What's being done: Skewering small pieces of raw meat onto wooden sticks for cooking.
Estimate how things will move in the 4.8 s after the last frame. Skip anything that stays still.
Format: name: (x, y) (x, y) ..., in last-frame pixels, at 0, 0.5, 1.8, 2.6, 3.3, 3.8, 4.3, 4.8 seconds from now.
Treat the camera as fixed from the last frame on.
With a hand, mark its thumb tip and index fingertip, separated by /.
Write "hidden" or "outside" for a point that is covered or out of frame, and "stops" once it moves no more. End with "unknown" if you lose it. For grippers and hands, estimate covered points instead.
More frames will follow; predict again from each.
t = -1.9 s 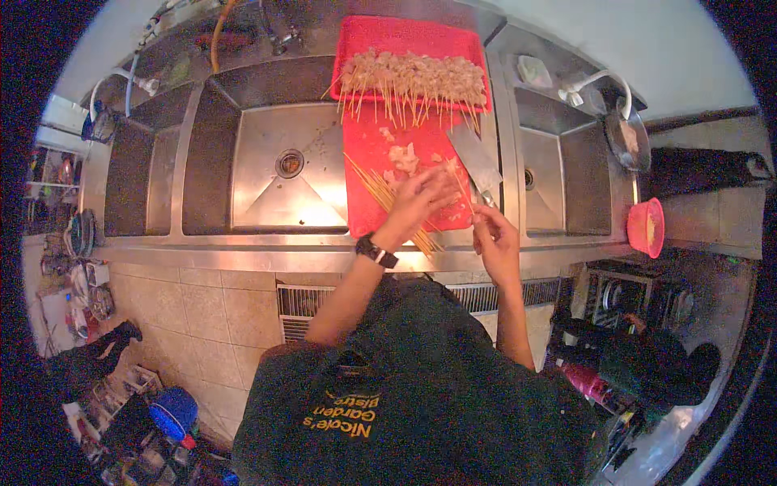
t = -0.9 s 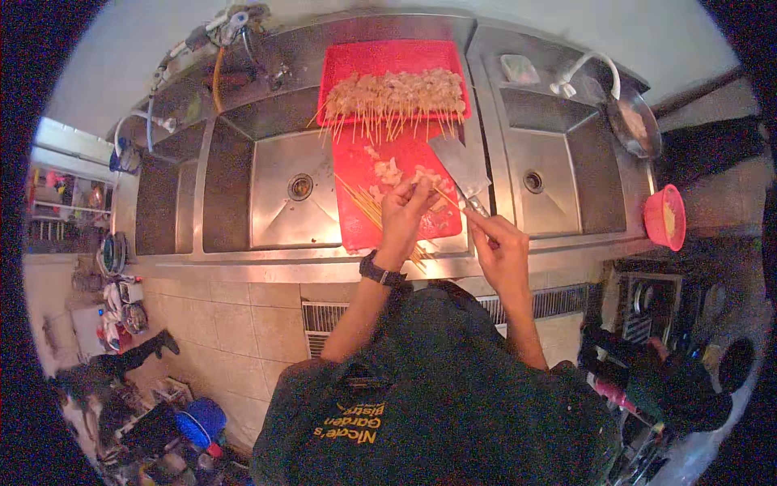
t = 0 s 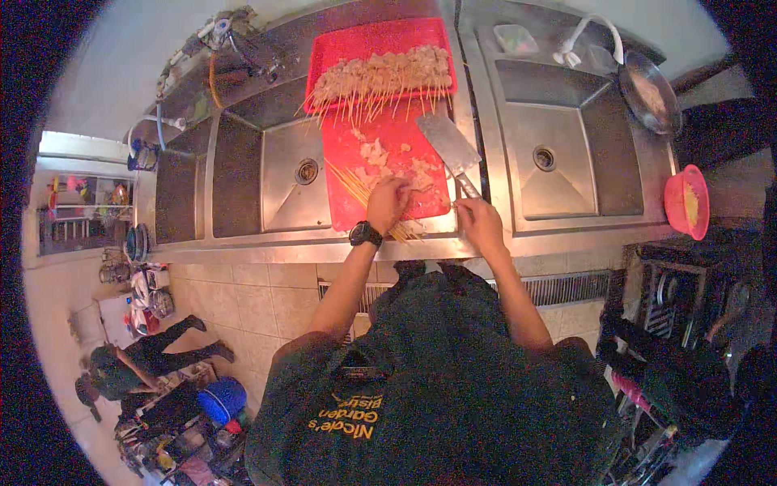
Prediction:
wooden skewer with meat: (442, 203) (431, 191) (429, 191) (434, 193) (435, 201) (439, 202) (436, 198) (428, 201)
left hand: (408, 192)/(405, 180) (405, 195)/(403, 187) (410, 194)/(407, 190) (415, 197)/(414, 190) (416, 201)/(416, 193) (418, 204)/(418, 198) stops
right hand: (461, 207)/(459, 201) (455, 193)/(448, 189) (441, 194)/(437, 189) (453, 197)/(446, 193) (455, 201)/(450, 198) (462, 205)/(457, 202) (456, 205)/(449, 200) (439, 203)/(436, 196)

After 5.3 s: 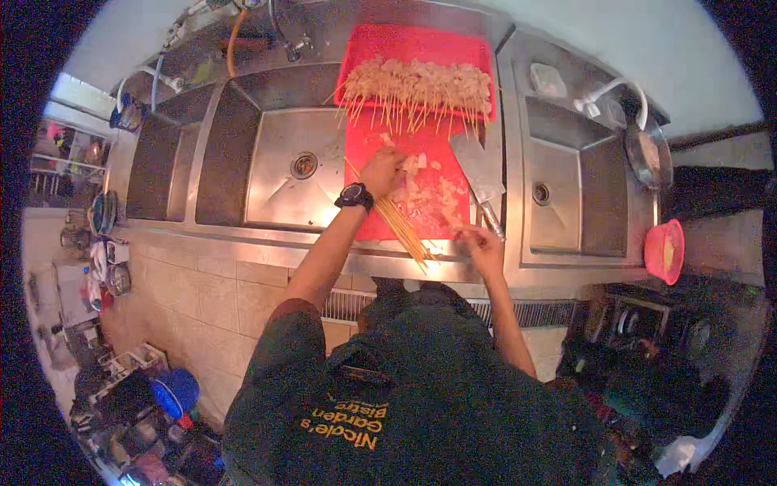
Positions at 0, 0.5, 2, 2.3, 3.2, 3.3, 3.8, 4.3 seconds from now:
wooden skewer with meat: (455, 224) (459, 204) (506, 208) (513, 199) (507, 203) (507, 203) (513, 207) (514, 210)
pale raw meat chunk: (398, 160) (406, 159) (481, 153) (483, 145) (481, 153) (486, 161) (506, 178) (508, 183)
left hand: (403, 169)/(404, 156) (414, 159)/(418, 158) (486, 164)/(489, 148) (483, 153)/(492, 140) (469, 153)/(492, 159) (477, 159)/(498, 165) (500, 181)/(505, 183) (500, 192)/(500, 185)
right hand: (464, 233)/(463, 229) (469, 215)/(470, 207) (514, 228)/(516, 216) (524, 229)/(527, 213) (515, 228)/(518, 214) stops

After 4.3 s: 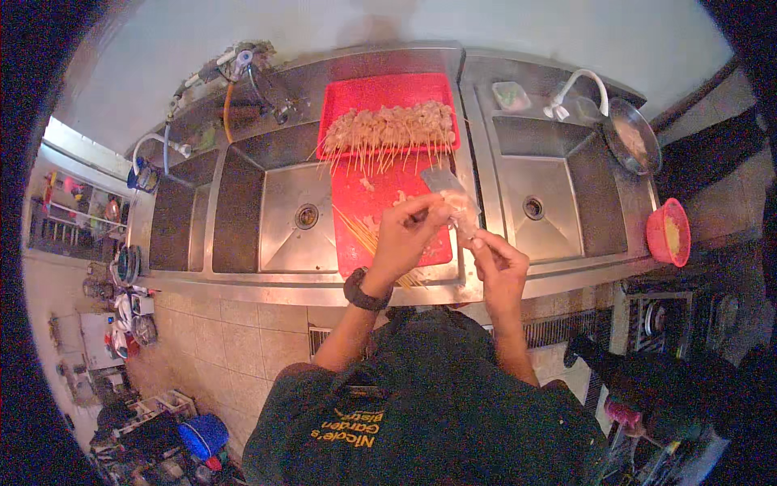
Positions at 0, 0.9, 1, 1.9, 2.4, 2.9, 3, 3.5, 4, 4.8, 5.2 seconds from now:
wooden skewer with meat: (464, 222) (459, 232) (459, 232) (458, 224) (425, 220) (387, 129) (388, 113) (372, 105) stops
wooden skewer with meat: hidden hidden hidden hidden hidden hidden hidden hidden (404, 274) (446, 246) (446, 232)
left hand: (445, 209)/(448, 203) (432, 198)/(448, 199) (433, 198)/(449, 200) (450, 206)/(460, 207) (427, 215)/(425, 202) (356, 236)/(352, 218) (349, 243)/(350, 230) (346, 250)/(345, 240) (373, 245)/(372, 234) (413, 232)/(410, 223) (405, 211)/(416, 209)
right hand: (475, 241)/(474, 230) (469, 246)/(469, 235) (468, 246)/(468, 235) (462, 244)/(456, 239) (430, 250)/(430, 235) (391, 140)/(396, 136) (384, 117)/(392, 118) (396, 215)/(403, 211) (414, 263)/(419, 261) (452, 258)/(453, 249) (459, 247)/(460, 241)

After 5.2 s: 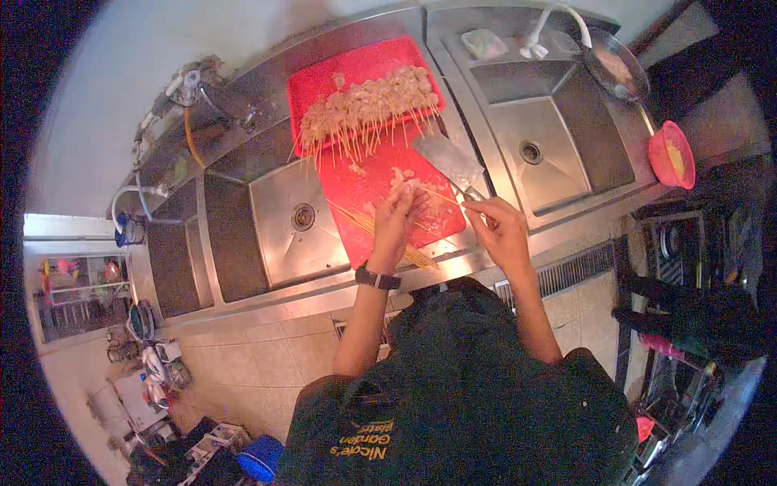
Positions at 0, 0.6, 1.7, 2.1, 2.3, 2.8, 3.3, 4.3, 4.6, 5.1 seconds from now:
wooden skewer with meat: (455, 202) (466, 205) (500, 220) (491, 220) (479, 221) (481, 208) (468, 206) (456, 196) (450, 202) (455, 208)
small raw meat piece: (410, 188) (430, 199) (495, 209) (485, 214) (474, 212) (474, 203) (458, 203) (449, 194) (443, 201) (448, 206)
raw meat strip: hidden hidden hidden hidden hidden (412, 188) (390, 187) (408, 185) (406, 190) (407, 192)
left hand: (406, 189)/(416, 184) (432, 202)/(437, 194) (453, 209)/(449, 193) (398, 193)/(396, 183) (405, 192)/(402, 186) (415, 189)/(409, 182) (397, 187)/(396, 180) (404, 186)/(414, 176) (392, 185)/(408, 173) (399, 191)/(404, 175)
right hand: (472, 215)/(472, 208) (490, 213)/(485, 206) (505, 229)/(501, 224) (496, 231)/(494, 227) (487, 224)/(485, 218) (491, 216)/(490, 211) (477, 209)/(476, 205) (472, 203)/(469, 195) (467, 208)/(464, 200) (471, 215)/(467, 206)

